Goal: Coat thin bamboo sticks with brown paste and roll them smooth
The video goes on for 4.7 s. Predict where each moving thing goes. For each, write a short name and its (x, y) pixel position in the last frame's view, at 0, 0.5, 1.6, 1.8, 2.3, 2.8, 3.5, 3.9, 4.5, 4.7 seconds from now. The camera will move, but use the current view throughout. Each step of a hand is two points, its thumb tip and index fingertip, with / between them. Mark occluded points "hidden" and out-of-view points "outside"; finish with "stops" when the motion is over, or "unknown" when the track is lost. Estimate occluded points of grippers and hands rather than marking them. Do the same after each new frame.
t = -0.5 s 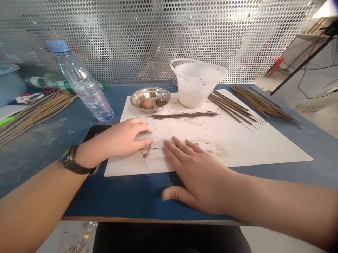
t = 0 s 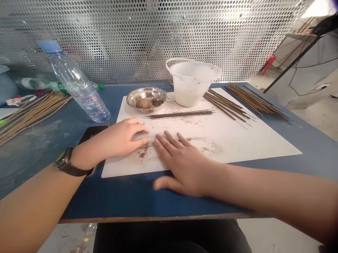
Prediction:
thin bamboo stick coated with brown paste: (172, 143) (170, 145) (171, 137) (170, 134) (170, 133) (169, 133) (169, 140) (166, 141) (168, 141) (167, 134)
left hand: (151, 139)/(150, 133) (184, 184)/(175, 149) (181, 173)/(178, 141) (181, 158)/(173, 131) (177, 159)/(169, 133) (182, 163)/(175, 134) (179, 174)/(166, 141) (172, 169)/(163, 143) (191, 175)/(176, 142) (181, 157)/(171, 131)
right hand: (150, 193)/(153, 143) (176, 204)/(168, 150) (172, 184)/(173, 139) (171, 165)/(172, 131) (172, 163)/(173, 133) (171, 169)/(169, 131) (178, 196)/(170, 145) (182, 191)/(172, 143) (182, 186)/(171, 142) (173, 161)/(169, 130)

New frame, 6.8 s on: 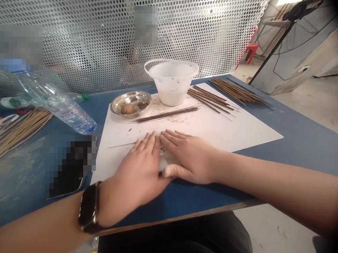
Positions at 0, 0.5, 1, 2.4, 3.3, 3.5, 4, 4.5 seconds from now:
thin bamboo stick coated with brown paste: (152, 141) (154, 139) (154, 139) (152, 142) (151, 142) (150, 147) (150, 144) (153, 144)
left hand: (173, 169)/(159, 139) (171, 166)/(156, 139) (170, 169)/(154, 139) (169, 167)/(156, 140) (166, 162)/(154, 134) (167, 174)/(156, 142) (171, 176)/(159, 144) (171, 173)/(153, 142)
right hand: (159, 179)/(159, 137) (163, 176)/(162, 138) (159, 181)/(158, 139) (155, 177)/(155, 138) (155, 170)/(155, 135) (154, 186)/(158, 142) (158, 189)/(158, 141) (159, 187)/(161, 140)

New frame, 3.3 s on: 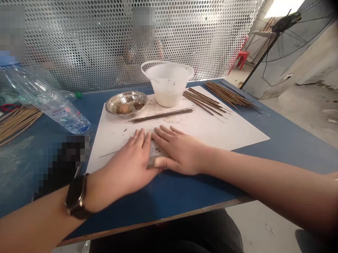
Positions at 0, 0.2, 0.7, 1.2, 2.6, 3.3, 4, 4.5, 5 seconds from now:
left hand: (162, 162)/(150, 134) (162, 174)/(151, 143) (166, 176)/(155, 144) (166, 173)/(148, 142) (167, 169)/(154, 139) (162, 159)/(149, 134) (166, 175)/(148, 144) (165, 162)/(154, 134) (166, 160)/(153, 133)
right hand: (151, 170)/(151, 136) (149, 186)/(153, 142) (152, 188)/(154, 141) (154, 187)/(156, 141) (152, 179)/(152, 139) (156, 170)/(155, 136) (158, 186)/(156, 142) (153, 170)/(154, 136) (150, 166)/(155, 133)

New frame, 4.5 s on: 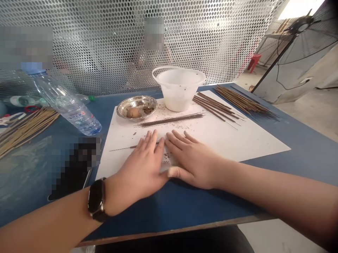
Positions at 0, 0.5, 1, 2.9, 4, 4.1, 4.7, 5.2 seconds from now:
thin bamboo stick coated with brown paste: (154, 143) (155, 142) (155, 142) (154, 144) (150, 151) (151, 149) (155, 145) (155, 143)
left hand: (174, 168)/(163, 139) (174, 166)/(161, 138) (178, 172)/(160, 139) (124, 155)/(116, 155) (138, 143)/(133, 142) (148, 152)/(142, 142) (164, 171)/(145, 143) (160, 167)/(142, 141)
right hand: (163, 177)/(163, 140) (160, 172)/(163, 138) (158, 173)/(162, 137) (187, 125)/(187, 131) (169, 182)/(170, 142) (168, 179)/(170, 141) (166, 170)/(170, 136) (166, 170)/(170, 137)

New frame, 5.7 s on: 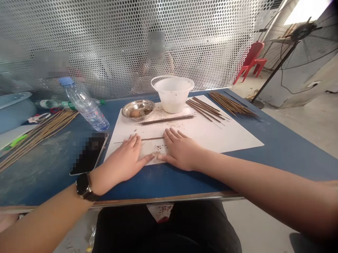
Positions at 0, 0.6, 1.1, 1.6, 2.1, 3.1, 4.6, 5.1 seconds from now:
thin bamboo stick coated with brown paste: (151, 138) (151, 139) (152, 139) (151, 140) (151, 139) (152, 143) (146, 135) (149, 128)
left hand: (153, 156)/(140, 136) (150, 157)/(137, 137) (148, 156)/(135, 137) (172, 165)/(164, 137) (173, 164)/(161, 136) (168, 164)/(158, 140) (120, 139)/(117, 143) (123, 137)/(123, 140)
right hand: (156, 158)/(163, 134) (159, 157)/(167, 133) (162, 156)/(171, 133) (158, 158)/(164, 134) (159, 156)/(165, 135) (161, 165)/(166, 138) (175, 131)/(175, 131) (175, 122)/(176, 121)

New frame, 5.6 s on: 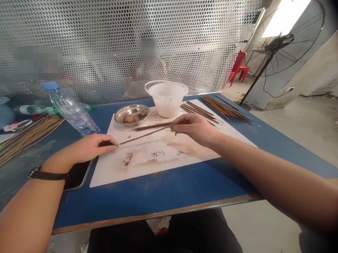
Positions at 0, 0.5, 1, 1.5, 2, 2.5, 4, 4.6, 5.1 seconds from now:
thin bamboo stick coated with brown paste: (145, 135) (146, 138) (144, 138) (141, 143) (143, 147) (141, 148) (141, 147) (141, 143) (141, 147)
left hand: (117, 147)/(117, 147) (122, 150)/(125, 147) (123, 152)/(125, 153) (126, 150)/(124, 149) (123, 155)/(123, 148) (121, 147)/(119, 143) (118, 147)/(116, 142) (116, 144)/(114, 140) (116, 144)/(114, 140)
right hand: (172, 128)/(172, 127) (172, 132)/(174, 130) (172, 131)/(175, 130) (174, 136)/(170, 136) (166, 157)/(165, 141) (159, 161)/(164, 139) (159, 161)/(164, 141) (159, 154)/(163, 136) (161, 156)/(167, 139)

